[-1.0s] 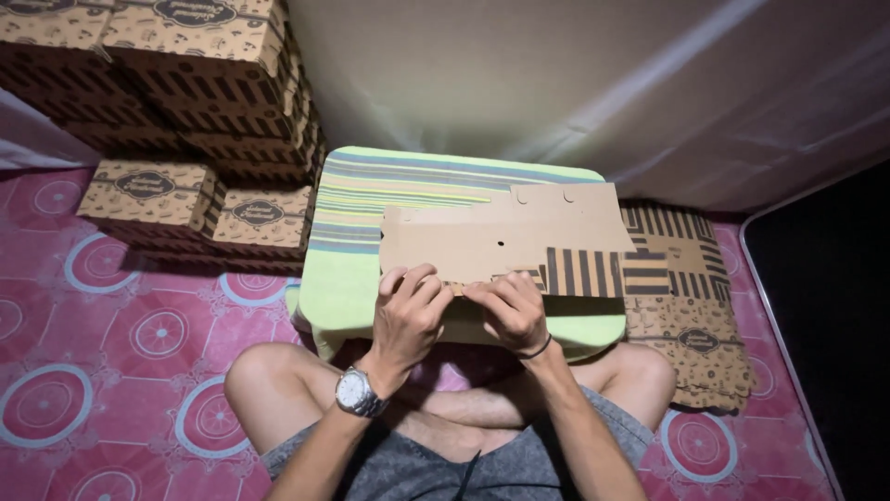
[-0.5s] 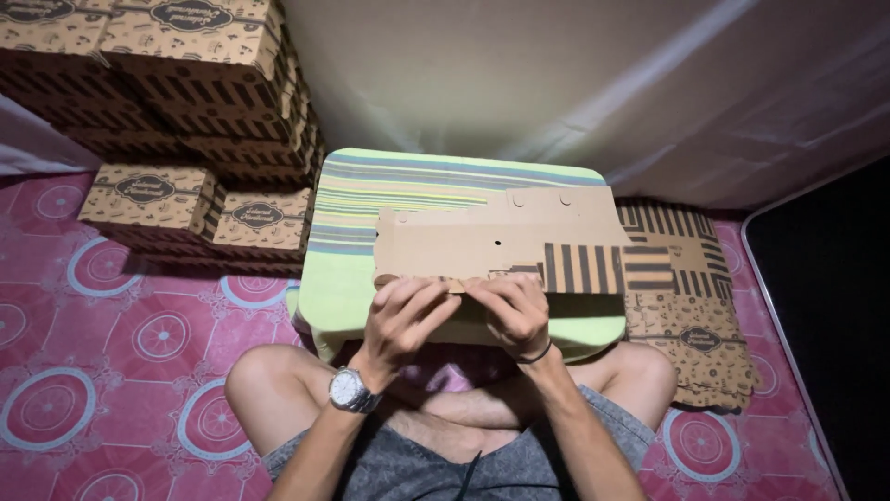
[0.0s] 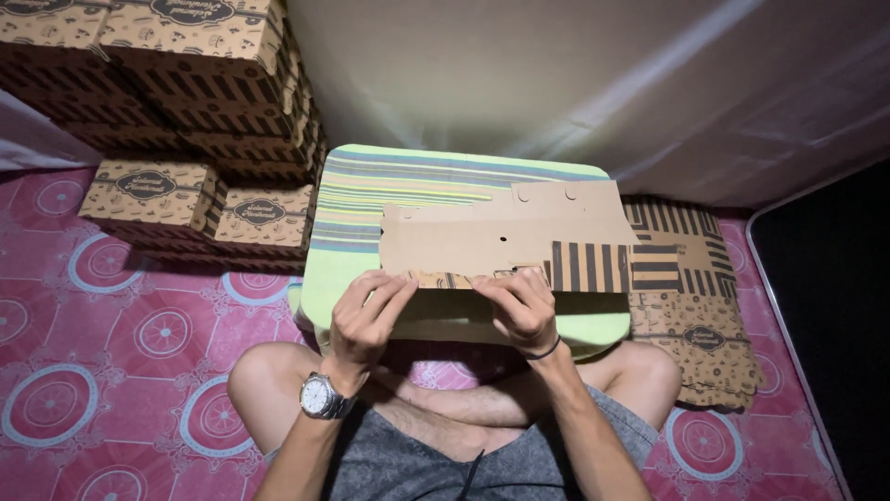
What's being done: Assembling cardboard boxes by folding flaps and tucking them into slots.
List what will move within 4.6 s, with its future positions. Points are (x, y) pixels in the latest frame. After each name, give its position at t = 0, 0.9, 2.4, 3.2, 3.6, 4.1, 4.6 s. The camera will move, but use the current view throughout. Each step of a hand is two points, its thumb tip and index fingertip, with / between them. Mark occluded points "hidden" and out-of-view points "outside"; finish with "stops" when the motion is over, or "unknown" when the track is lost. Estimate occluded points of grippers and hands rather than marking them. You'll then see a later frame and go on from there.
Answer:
flat brown cardboard box blank with striped flaps: (503, 242) (500, 243) (447, 251) (479, 225) (484, 244) (466, 248) (490, 257)
left hand: (407, 285)/(415, 280) (432, 286)/(433, 289) (436, 283)/(444, 282) (444, 248)/(453, 240) (441, 274)/(430, 244) (391, 266)/(401, 224) (419, 256)/(422, 218)
right hand: (494, 279)/(475, 288) (489, 284)/(468, 292) (494, 286)/(480, 288) (518, 338)/(510, 316) (459, 354)/(448, 327) (541, 316)/(561, 275) (528, 324)/(549, 279)

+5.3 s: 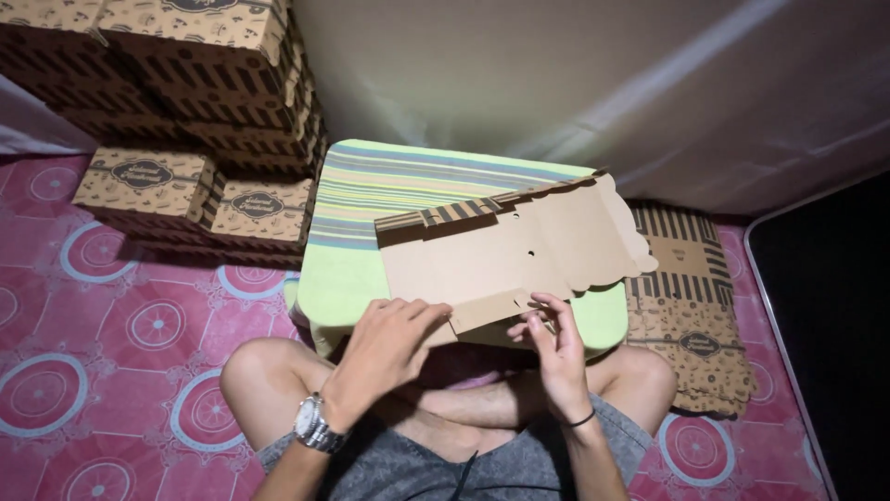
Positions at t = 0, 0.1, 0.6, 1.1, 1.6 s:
left hand: (424, 347)/(447, 313) (429, 327)/(440, 311) (423, 272)/(406, 246) (422, 295)/(423, 283) (410, 292)/(419, 288)
right hand: (535, 318)/(534, 294) (522, 328)/(538, 299) (476, 305)/(470, 294) (482, 286)/(465, 281) (469, 288)/(453, 287)

